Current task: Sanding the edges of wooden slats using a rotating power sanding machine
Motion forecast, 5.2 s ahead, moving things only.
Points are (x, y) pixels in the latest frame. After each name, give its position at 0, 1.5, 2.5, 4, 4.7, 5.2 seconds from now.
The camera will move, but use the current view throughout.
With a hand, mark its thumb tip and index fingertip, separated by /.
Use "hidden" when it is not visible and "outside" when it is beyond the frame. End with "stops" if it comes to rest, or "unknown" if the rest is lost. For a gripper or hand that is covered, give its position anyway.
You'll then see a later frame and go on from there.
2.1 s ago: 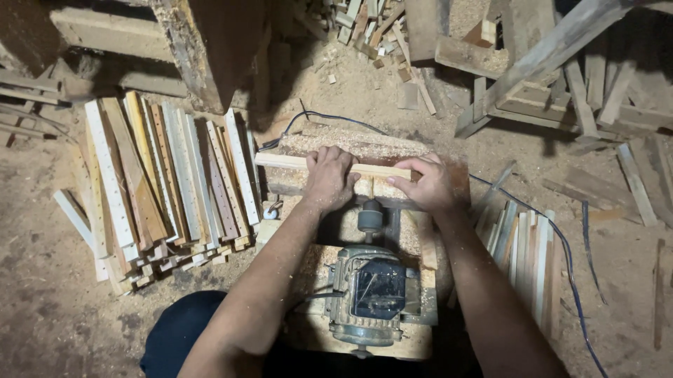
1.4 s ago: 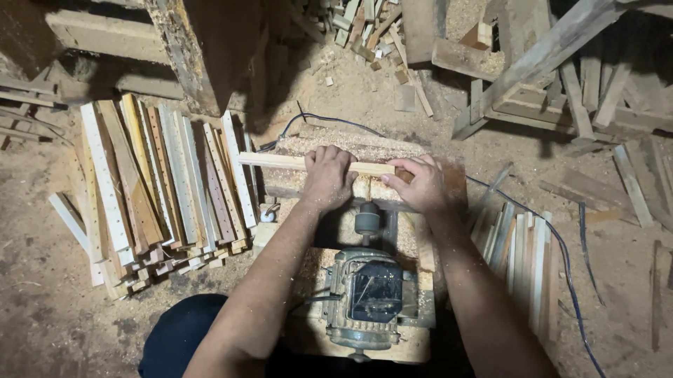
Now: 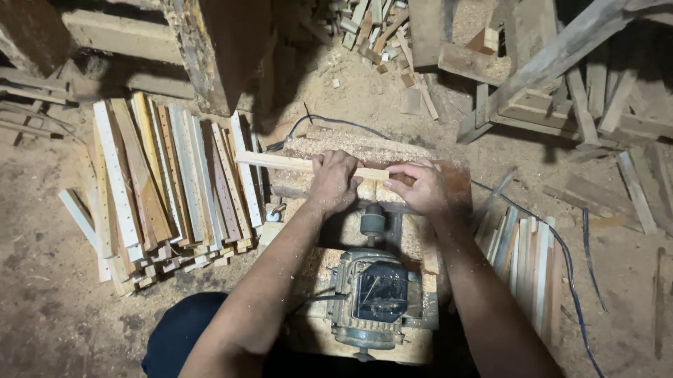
pale wooden slat: (312, 166) (441, 181) (429, 181) (407, 177) (401, 180) (391, 176)
right hand: (386, 186)/(389, 172) (417, 187)/(428, 179) (403, 184)/(414, 177) (403, 185)/(416, 177) (395, 186)/(409, 180) (409, 184)/(422, 175)

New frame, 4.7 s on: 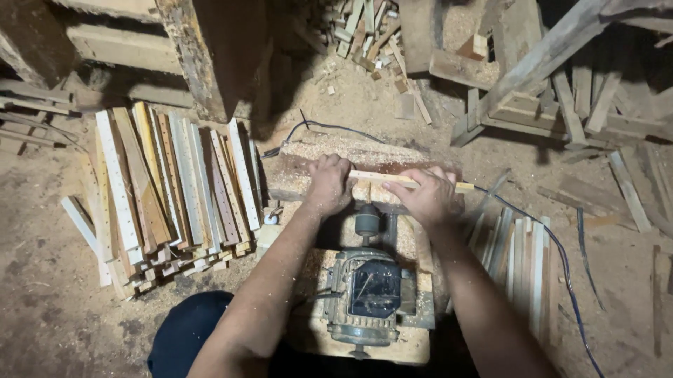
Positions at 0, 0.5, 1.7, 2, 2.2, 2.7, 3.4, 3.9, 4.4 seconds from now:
pale wooden slat: (393, 180) (383, 176) (371, 175) (368, 172) (360, 172) (357, 174) (346, 172) (333, 169) (331, 172)
right hand: (387, 186)/(400, 179) (400, 183)/(412, 174) (399, 183)/(408, 174) (400, 181)/(408, 169) (395, 182)/(402, 174) (395, 185)/(402, 175) (390, 183)/(396, 174) (384, 182)/(389, 174) (385, 184)/(392, 176)

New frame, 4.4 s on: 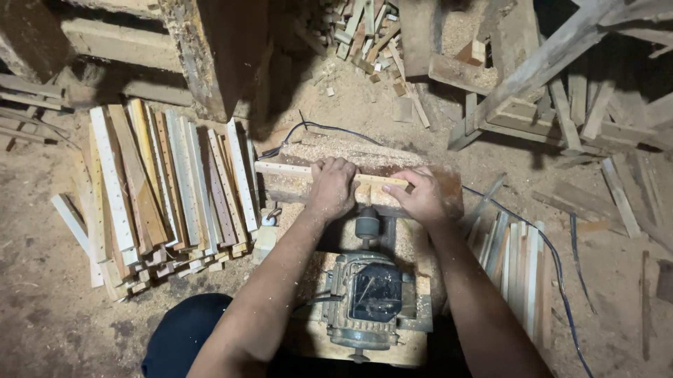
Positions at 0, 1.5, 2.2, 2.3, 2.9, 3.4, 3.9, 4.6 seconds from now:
pale wooden slat: (332, 175) (314, 170) (307, 171) (306, 171) (284, 170) (215, 193) (225, 174) (225, 174)
left hand: (358, 184)/(354, 177) (352, 180)/(350, 172) (358, 182)/(354, 177) (358, 183)/(353, 178) (280, 196)/(274, 181) (198, 181)/(210, 189) (245, 173)/(243, 164) (523, 248)/(519, 225)
right hand: (386, 188)/(393, 180) (386, 184)/(388, 174) (381, 186)/(384, 177) (381, 186)/(382, 177) (329, 181)/(331, 166) (199, 223)/(214, 220) (260, 185)/(262, 167) (545, 271)/(557, 265)

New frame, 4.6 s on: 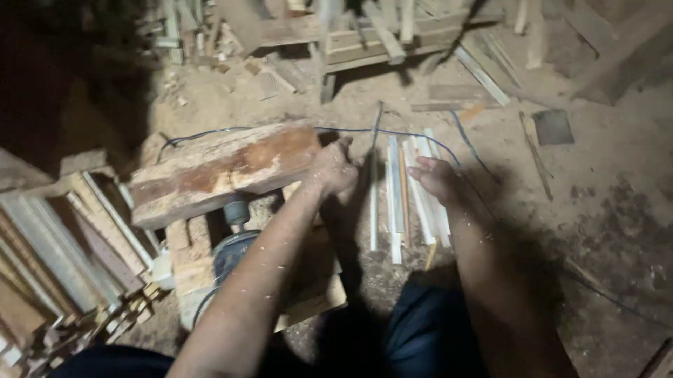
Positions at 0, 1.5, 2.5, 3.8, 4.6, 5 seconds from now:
reddish-brown wooden slat: hidden (402, 189) (265, 151) (261, 157) (254, 160) (253, 160)
bunch of undrilled wooden slats: (412, 194) (386, 184) (349, 178) stops
left hand: (358, 161)/(353, 143) (394, 196)/(394, 195) (218, 181)/(215, 169) (205, 187)/(201, 177) stops
right hand: (408, 167)/(420, 156) (405, 197)/(413, 181) (256, 158)/(260, 168) (230, 177)/(232, 161) (217, 183)/(219, 166) (214, 182)/(216, 166)

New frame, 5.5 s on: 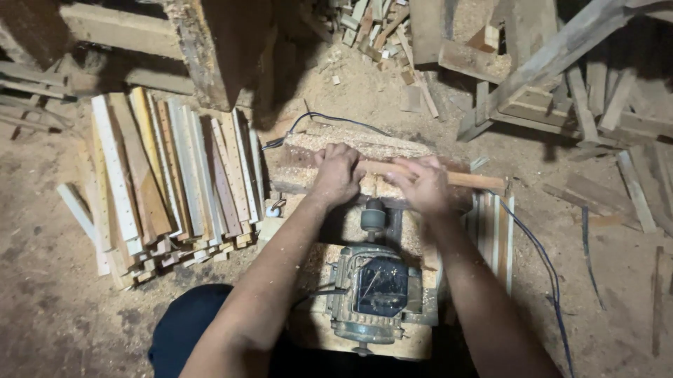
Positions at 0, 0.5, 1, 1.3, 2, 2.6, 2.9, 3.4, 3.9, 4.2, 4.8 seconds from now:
reddish-brown wooden slat: (426, 175) (414, 172) (413, 175) (404, 170) (401, 173) (394, 169) (391, 171) (382, 167) (382, 166) (380, 169) (368, 165)
right hand: (391, 177)/(397, 162) (396, 177)/(405, 163) (395, 179)/(406, 167) (397, 178)/(408, 165) (392, 179)/(405, 167) (398, 178)/(410, 165) (397, 181)/(410, 169) (397, 177)/(408, 163) stops

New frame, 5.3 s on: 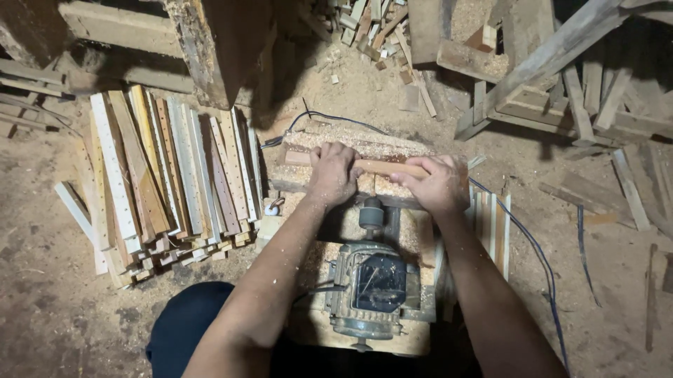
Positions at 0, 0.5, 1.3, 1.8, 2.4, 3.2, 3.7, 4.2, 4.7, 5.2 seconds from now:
reddish-brown wooden slat: (366, 166) (354, 165) (341, 159) (338, 163) (327, 158) (321, 161) (310, 159) (309, 161) (367, 158) (422, 170)
left hand: (360, 171)/(356, 163) (363, 171)/(359, 161) (354, 168)/(354, 159) (360, 170)/(357, 162) (362, 171)/(360, 159) (359, 169)/(354, 161) (362, 170)/(357, 161) (361, 174)/(357, 165) (326, 164)/(325, 155) (357, 169)/(359, 161)
right hand: (395, 178)/(406, 162) (391, 177)/(399, 163) (393, 175)/(400, 161) (393, 177)/(400, 164) (387, 178)/(393, 162) (389, 175)/(394, 159) (383, 174)/(385, 160) (385, 179)/(387, 165) (430, 169)/(441, 154) (391, 177)/(398, 158)

